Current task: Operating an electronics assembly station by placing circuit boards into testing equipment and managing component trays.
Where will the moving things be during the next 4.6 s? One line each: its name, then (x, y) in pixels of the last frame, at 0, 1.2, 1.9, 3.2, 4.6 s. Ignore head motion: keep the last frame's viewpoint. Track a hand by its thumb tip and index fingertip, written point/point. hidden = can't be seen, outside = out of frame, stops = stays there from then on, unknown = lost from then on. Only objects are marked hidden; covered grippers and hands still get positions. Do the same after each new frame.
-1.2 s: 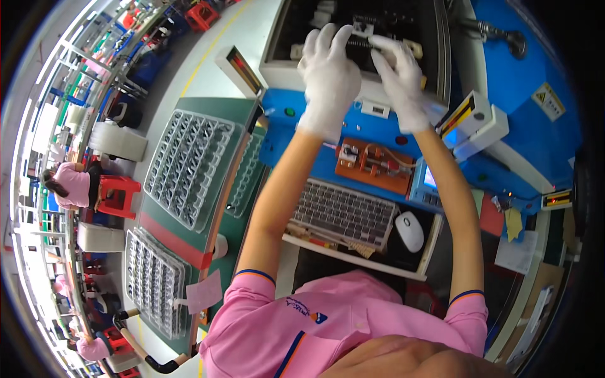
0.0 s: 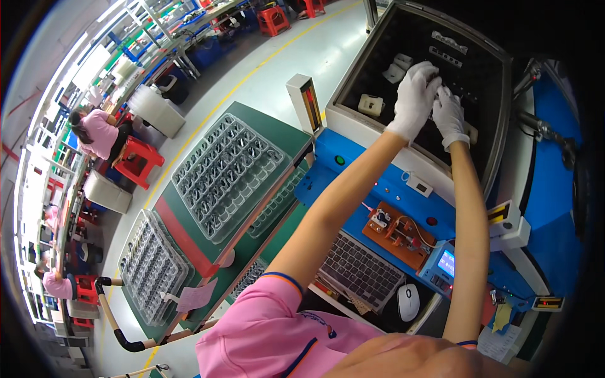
small black electronic component: hidden (349, 196) (371, 186) (377, 215) (379, 217)
left hand: (439, 88)/(435, 76) (351, 197)/(356, 180) (371, 197)/(370, 184) (387, 213)/(388, 210) (548, 214)/(548, 194)
right hand: (438, 97)/(436, 78) (401, 249)/(410, 230) (422, 235)/(428, 239) (436, 254)/(439, 243) (552, 197)/(554, 193)

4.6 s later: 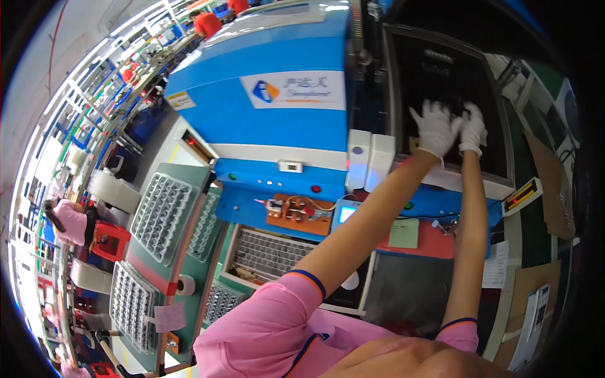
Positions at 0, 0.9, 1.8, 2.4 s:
left hand: (456, 122)/(447, 106) (457, 111)/(455, 96) (389, 221)/(399, 214) (209, 227)/(210, 216)
right hand: (464, 108)/(464, 102) (447, 116)/(445, 109) (476, 219)/(495, 214) (338, 221)/(337, 188)

